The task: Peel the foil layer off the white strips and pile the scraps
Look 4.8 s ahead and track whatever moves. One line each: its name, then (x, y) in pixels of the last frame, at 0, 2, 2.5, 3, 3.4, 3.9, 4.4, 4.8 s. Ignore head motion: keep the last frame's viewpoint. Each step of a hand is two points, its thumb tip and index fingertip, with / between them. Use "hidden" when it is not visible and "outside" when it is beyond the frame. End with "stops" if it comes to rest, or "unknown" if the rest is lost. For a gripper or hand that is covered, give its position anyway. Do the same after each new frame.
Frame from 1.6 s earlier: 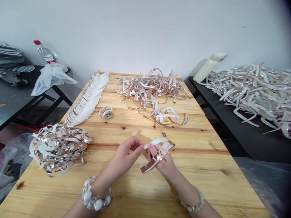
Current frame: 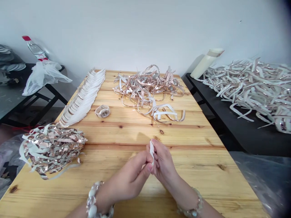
white strip with rose-gold foil: (152, 151) (163, 151) (159, 145) (148, 145) (153, 156) (159, 163) (162, 163) (174, 160)
left hand: (152, 166)/(154, 175) (115, 167)/(135, 162) (156, 164)/(149, 175) (156, 159)/(158, 179) (162, 174)/(161, 191) (173, 209)/(164, 212) outside (136, 174)/(147, 173)
right hand: (150, 138)/(154, 155) (161, 128)/(161, 138) (163, 132)/(154, 142) (149, 140)/(144, 156) (149, 135)/(149, 150) (153, 130)/(153, 143) (156, 128)/(156, 140) (173, 123)/(174, 137)

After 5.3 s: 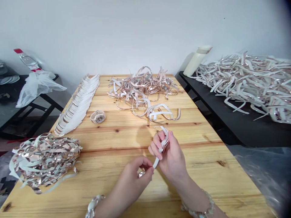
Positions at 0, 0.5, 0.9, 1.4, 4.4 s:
white strip with rose-gold foil: (161, 148) (138, 135) (138, 144) (139, 142) (133, 141)
left hand: (153, 169)/(153, 172) (139, 157)/(142, 162) (137, 158)/(142, 159) (133, 154)/(135, 151) (64, 158)/(65, 142)
right hand: (167, 129)/(162, 141) (140, 148)/(142, 156) (140, 149)/(148, 159) (141, 152)/(144, 161) (191, 112)/(195, 117)

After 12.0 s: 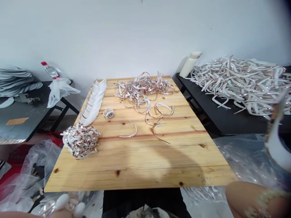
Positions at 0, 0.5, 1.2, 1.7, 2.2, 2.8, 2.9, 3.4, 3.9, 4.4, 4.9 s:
white strip with rose-gold foil: hidden (158, 136) (153, 139) (154, 133) (158, 127) (149, 127) (149, 124) (147, 127) (152, 119) (149, 120) (156, 121)

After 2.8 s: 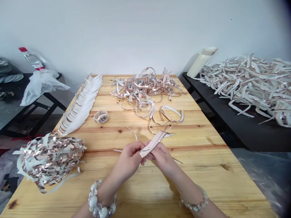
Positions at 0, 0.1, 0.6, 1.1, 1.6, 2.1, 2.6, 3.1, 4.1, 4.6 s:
white strip with rose-gold foil: (156, 141) (157, 137) (152, 141) (161, 130) (156, 130) (167, 133) (153, 127) (165, 149) (146, 142) (162, 152)
left hand: (145, 154)/(145, 160) (148, 154)/(148, 160) (143, 154)/(142, 160) (146, 151)/(149, 151) (145, 152)/(147, 157) (140, 139)/(142, 143) (146, 145)/(144, 150) (149, 149)/(147, 157) (143, 154)/(147, 160) (165, 186)/(164, 192)
right hand: (144, 143)/(147, 157) (144, 143)/(147, 157) (143, 143)/(143, 160) (148, 139)/(159, 152) (148, 142)/(160, 152) (155, 135)/(164, 151) (145, 143)/(154, 152) (151, 146)/(153, 161) (154, 139)/(146, 147) (159, 130)/(157, 140)

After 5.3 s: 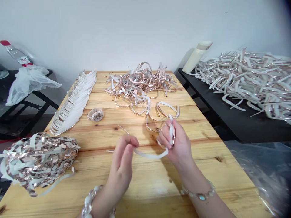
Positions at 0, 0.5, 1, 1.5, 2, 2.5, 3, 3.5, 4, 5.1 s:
white strip with rose-gold foil: (167, 149) (154, 136) (156, 142) (160, 147) (164, 148) (172, 138) (172, 129) (157, 131) (162, 126) (161, 128)
left hand: (134, 147)/(141, 151) (154, 150)/(154, 164) (158, 158)/(157, 171) (162, 174)/(158, 187) (170, 191)/(167, 198) unknown
right hand: (170, 119)/(169, 128) (155, 130)/(146, 132) (153, 126)/(153, 138) (156, 123)/(159, 132) (158, 124)/(163, 130) (170, 117)/(176, 125) (180, 118)/(180, 143) (141, 142)/(142, 149) (147, 136)/(153, 154) (144, 141)/(150, 163)

